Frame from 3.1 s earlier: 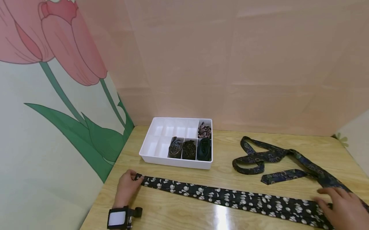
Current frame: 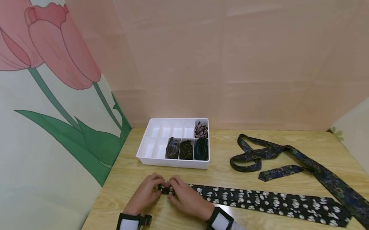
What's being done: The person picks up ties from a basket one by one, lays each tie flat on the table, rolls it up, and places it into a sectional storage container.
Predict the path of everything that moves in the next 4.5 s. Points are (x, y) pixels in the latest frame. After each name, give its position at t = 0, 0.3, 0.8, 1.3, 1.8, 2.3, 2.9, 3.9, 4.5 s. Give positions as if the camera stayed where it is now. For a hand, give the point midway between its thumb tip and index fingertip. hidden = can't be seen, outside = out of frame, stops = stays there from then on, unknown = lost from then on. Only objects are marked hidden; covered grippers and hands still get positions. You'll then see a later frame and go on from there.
left hand: (172, 189) (173, 189) (177, 188) (185, 192) (187, 192) (191, 195) (196, 195) (199, 197) (202, 199)
right hand: (176, 192) (177, 190) (182, 191) (184, 192) (190, 194) (192, 194) (197, 195) (201, 196) (201, 197)

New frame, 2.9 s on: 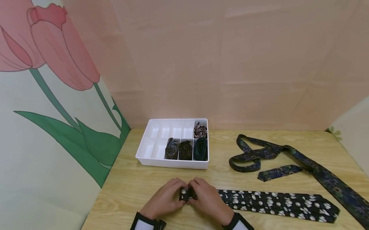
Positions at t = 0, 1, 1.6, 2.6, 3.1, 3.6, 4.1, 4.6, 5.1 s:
black tie with white flowers: (261, 203) (256, 202) (255, 202) (250, 202) (249, 202) (244, 201) (243, 201) (241, 199) (240, 198)
left hand: (195, 196) (199, 198) (202, 200) (202, 198) (204, 200) (206, 200) (208, 201) (209, 202) (211, 202)
right hand: (197, 195) (200, 197) (201, 198) (206, 197) (206, 198) (206, 199) (209, 200) stops

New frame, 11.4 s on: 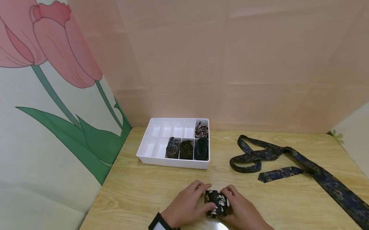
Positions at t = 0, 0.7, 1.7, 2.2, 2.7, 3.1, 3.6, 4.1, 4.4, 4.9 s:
black tie with white flowers: (217, 203) (215, 198) (210, 192) (200, 174) (196, 149) (191, 134) (187, 126) stops
left hand: (223, 195) (226, 194) (221, 193) (213, 174) (207, 148) (202, 134) (198, 125) stops
right hand: (227, 207) (226, 197) (222, 193) (225, 165) (218, 157) stops

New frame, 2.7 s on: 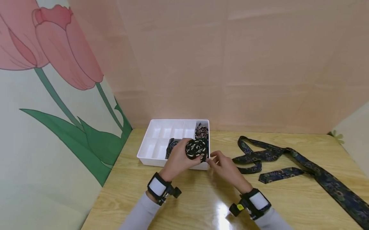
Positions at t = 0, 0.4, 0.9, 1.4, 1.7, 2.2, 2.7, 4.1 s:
black tie with white flowers: (197, 149) (191, 135) (187, 127) stops
left hand: (207, 149) (202, 135) (198, 126) stops

